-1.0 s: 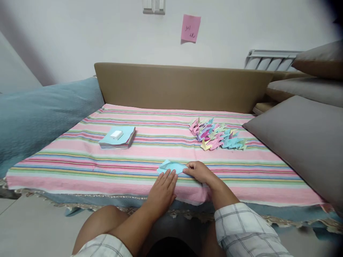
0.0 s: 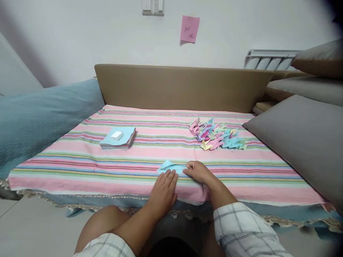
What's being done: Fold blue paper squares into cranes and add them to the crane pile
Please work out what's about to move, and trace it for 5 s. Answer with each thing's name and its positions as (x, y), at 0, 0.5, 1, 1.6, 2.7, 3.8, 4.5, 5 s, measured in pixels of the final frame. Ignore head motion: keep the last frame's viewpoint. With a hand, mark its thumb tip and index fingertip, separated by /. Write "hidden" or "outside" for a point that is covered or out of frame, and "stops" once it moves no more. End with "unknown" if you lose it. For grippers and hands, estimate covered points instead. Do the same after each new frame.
left hand: (175, 193)/(179, 175) (175, 193)/(179, 175) (175, 193)/(179, 174) (175, 193)/(179, 175) (171, 193)/(176, 176) (164, 186)/(160, 173) (177, 195)/(179, 182) (176, 191)/(177, 176)
right hand: (184, 171)/(190, 173) (188, 170)/(191, 171) (179, 171)/(184, 153) (187, 169)/(186, 158) (184, 179)/(174, 176) (184, 180)/(175, 176) (185, 177)/(176, 176) (185, 172)/(178, 170)

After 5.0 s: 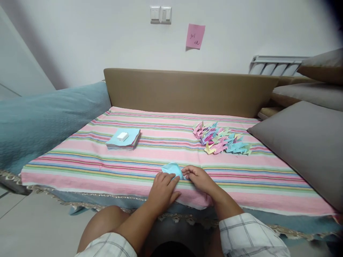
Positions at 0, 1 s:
left hand: (179, 193)/(180, 178) (166, 173)/(174, 174)

